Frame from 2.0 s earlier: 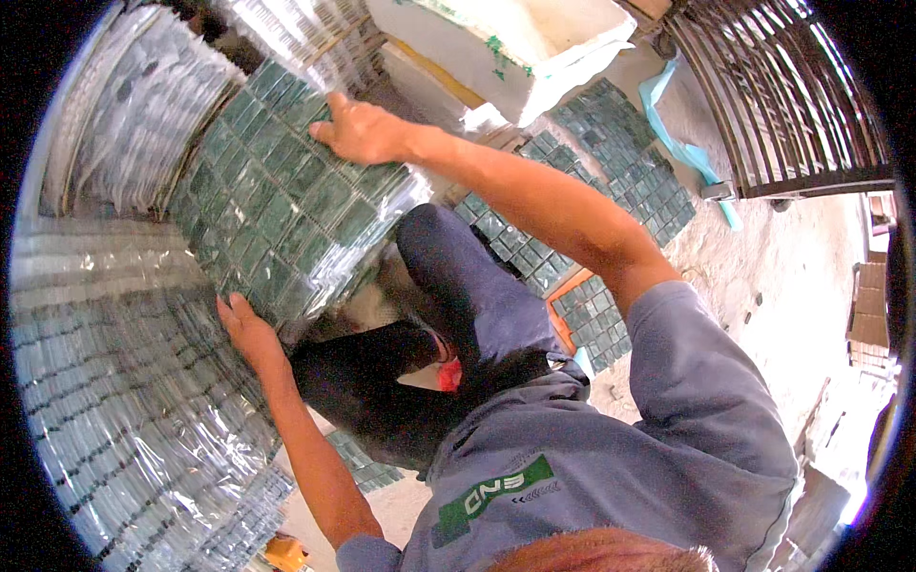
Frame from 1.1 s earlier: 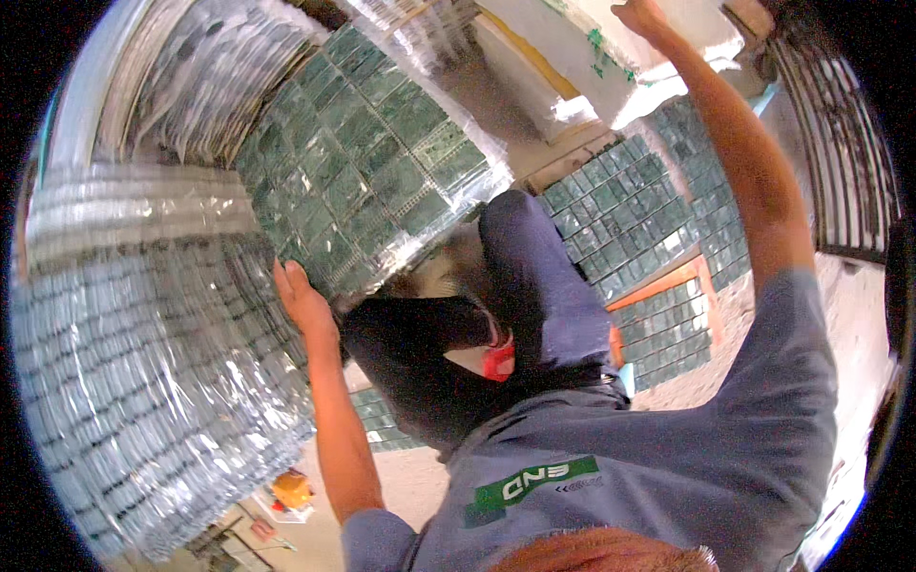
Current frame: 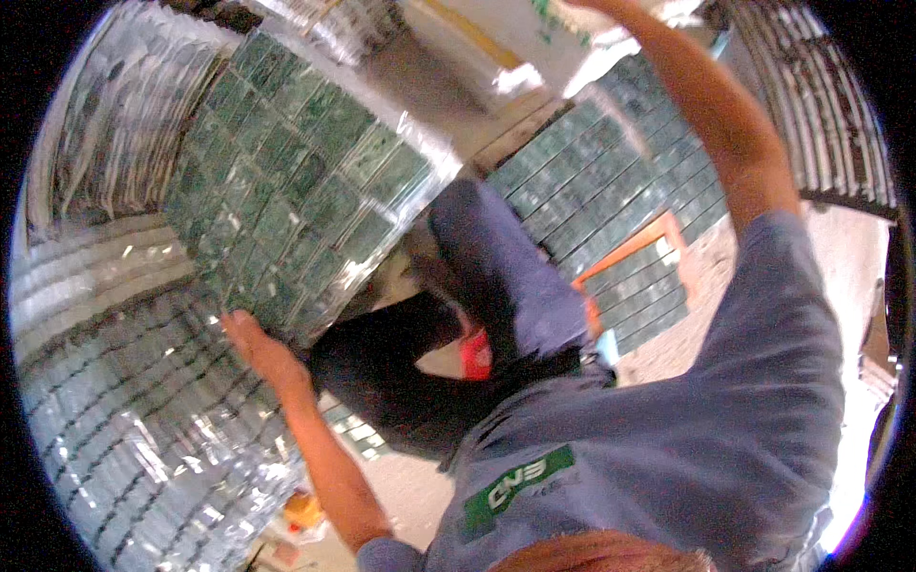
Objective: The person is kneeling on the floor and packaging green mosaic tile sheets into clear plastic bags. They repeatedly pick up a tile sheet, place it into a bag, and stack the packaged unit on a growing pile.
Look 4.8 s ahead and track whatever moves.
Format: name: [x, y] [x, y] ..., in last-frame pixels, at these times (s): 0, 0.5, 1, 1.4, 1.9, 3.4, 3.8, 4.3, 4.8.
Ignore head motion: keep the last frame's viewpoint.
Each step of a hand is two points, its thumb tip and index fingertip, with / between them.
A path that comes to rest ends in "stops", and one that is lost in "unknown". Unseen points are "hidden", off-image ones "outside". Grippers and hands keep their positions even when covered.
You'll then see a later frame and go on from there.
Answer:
clear plastic sheet: hidden hidden hidden outside outside outside [739, 3] [645, 338] [495, 357]
left hand: [240, 311]/[227, 305] [244, 304]/[229, 296] [245, 293]/[230, 284] [246, 291]/[233, 283] unknown

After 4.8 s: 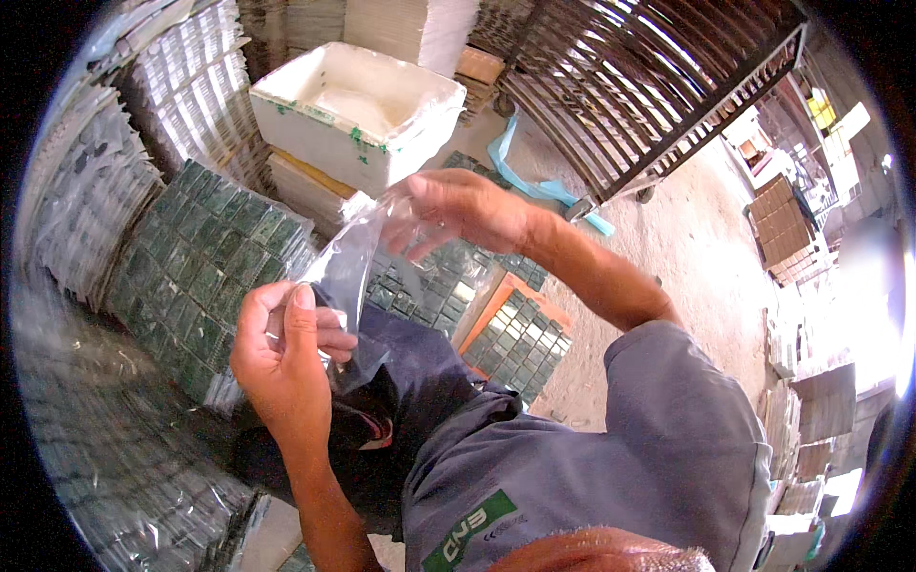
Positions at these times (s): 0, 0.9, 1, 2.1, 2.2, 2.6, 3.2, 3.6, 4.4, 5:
clear plastic sheet: [351, 279] [284, 320] [277, 319] [223, 292] [221, 296] [222, 287] [225, 300] [216, 294] [207, 289] [207, 289]
left hand: [300, 288]/[303, 288] [182, 389]/[186, 386] [179, 390]/[183, 387] [116, 320]/[117, 322] [111, 316]/[113, 321] [107, 303]/[107, 310] [165, 297]/[151, 293] [164, 294]/[152, 288] stops
right hand: [416, 182]/[388, 202] [331, 220]/[322, 215] [328, 210]/[320, 209] [207, 167]/[222, 166] [202, 171]/[217, 168] [193, 166]/[209, 167] [208, 159]/[225, 147] [377, 261]/[362, 252] [379, 280]/[362, 278] [427, 281]/[411, 278]

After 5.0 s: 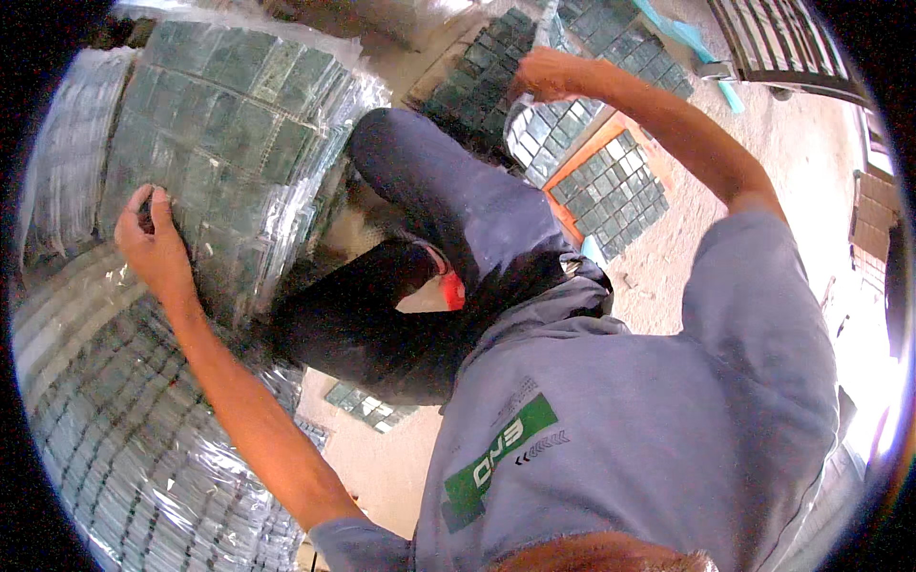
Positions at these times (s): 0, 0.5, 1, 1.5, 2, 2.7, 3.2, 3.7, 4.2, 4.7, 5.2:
green mosaic tile sheet: [551, 117] [638, 133] [717, 235] [279, 485] [150, 289] [198, 159] [224, 145] stops
left hand: [158, 191]/[144, 187] [155, 183]/[146, 177] [166, 178]/[151, 175] [476, 240]/[400, 150] [256, 329]/[250, 291] [186, 286]/[186, 260] [197, 338]/[176, 346] [263, 302]/[202, 308] [260, 296]/[203, 301] [249, 312]/[213, 282] [214, 241]/[178, 221]
right hand: [534, 105]/[513, 96] [687, 117]/[677, 91] unknown

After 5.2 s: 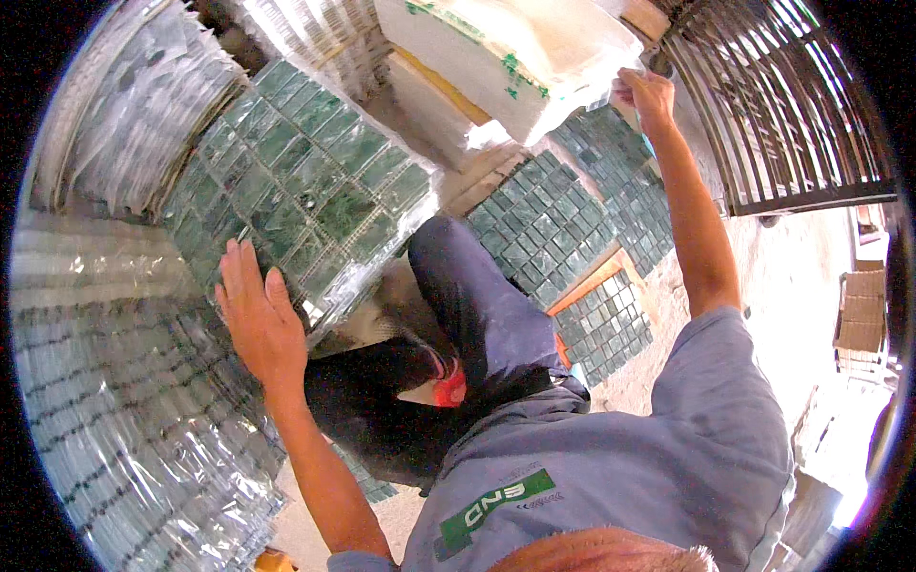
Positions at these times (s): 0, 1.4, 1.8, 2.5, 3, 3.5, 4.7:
clear plastic sheet: [587, 71] [516, 352] [482, 336] [362, 460] [400, 449] [404, 432] [365, 475]
left hand: [272, 271]/[245, 241] [407, 286]/[410, 278] [360, 313]/[363, 306] [321, 367]/[316, 412] [311, 450]/[325, 453] [330, 537]/[325, 535] [303, 431]/[302, 427]
right hand: [620, 66]/[617, 75] [582, 268]/[565, 231] [588, 186]/[573, 181] [429, 348]/[400, 316] [470, 235]/[445, 235] [427, 194]/[433, 176] [447, 386]/[424, 374]

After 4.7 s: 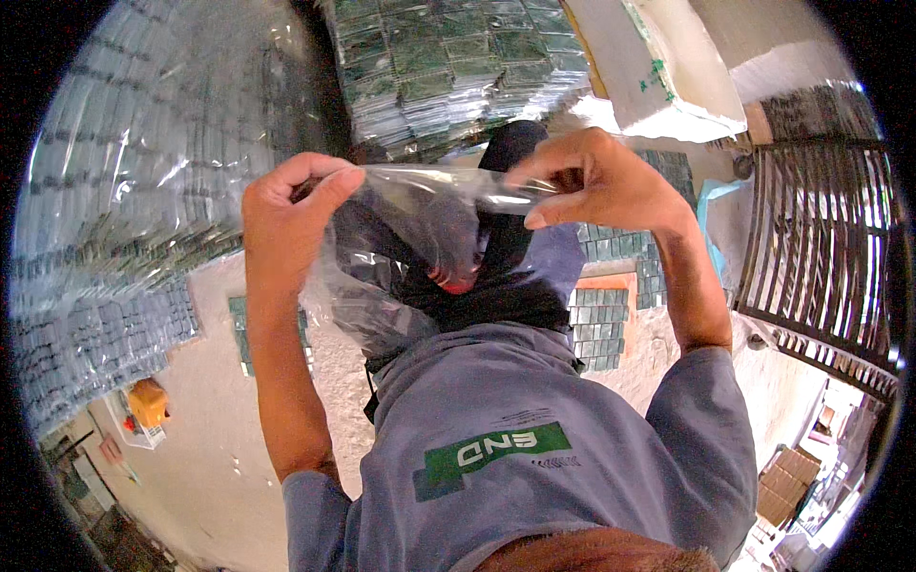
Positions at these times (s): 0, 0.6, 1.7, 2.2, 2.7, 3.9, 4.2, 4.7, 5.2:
green mosaic tile sheet: [608, 236] [608, 236] [608, 236] [608, 236] [608, 236] [588, 203] [592, 203] [606, 226] [655, 252]
clear plastic sheet: [422, 229] [455, 128] [428, 78] [420, 69] [389, 66] [379, 58] [388, 57] [387, 56] [395, 33]
clear plastic sheet: hidden [359, 218] [309, 138] [293, 107] [351, 169] [368, 169] [372, 165] [367, 164] [356, 143]
left hand: [352, 175]/[349, 176] [323, 65]/[317, 75] outside outside [324, 44]/[327, 36] [334, 33]/[339, 25] stops
right hand: [536, 209]/[524, 186] [577, 31]/[572, 34] outside outside outside [550, 179]/[548, 158] [560, 184]/[560, 174] [610, 226]/[601, 214] [671, 285]/[660, 263]

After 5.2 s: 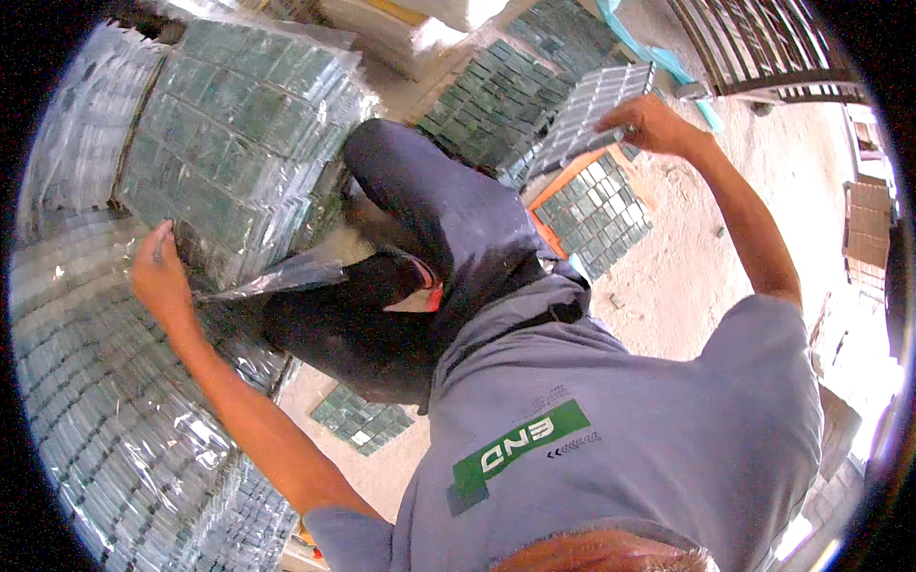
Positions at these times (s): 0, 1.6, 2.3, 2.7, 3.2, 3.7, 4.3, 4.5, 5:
green mosaic tile sheet: [590, 122] [687, 144] [345, 235] [210, 297] [172, 153] [210, 133] [217, 169] stops
clear plastic sheet: [265, 279] [217, 316] [400, 334] [388, 375] [273, 330] [278, 303] [307, 326] [299, 339] [328, 401]
left hand: [166, 236]/[164, 223] [137, 298]/[125, 284] [465, 299]/[434, 266] [364, 340]/[356, 313] [176, 268]/[203, 268] [178, 247]/[198, 242] [256, 335]/[245, 326] [260, 325]/[254, 307] [294, 392]/[283, 358]
right hand: [632, 140]/[605, 127] [753, 138]/[751, 119] unknown

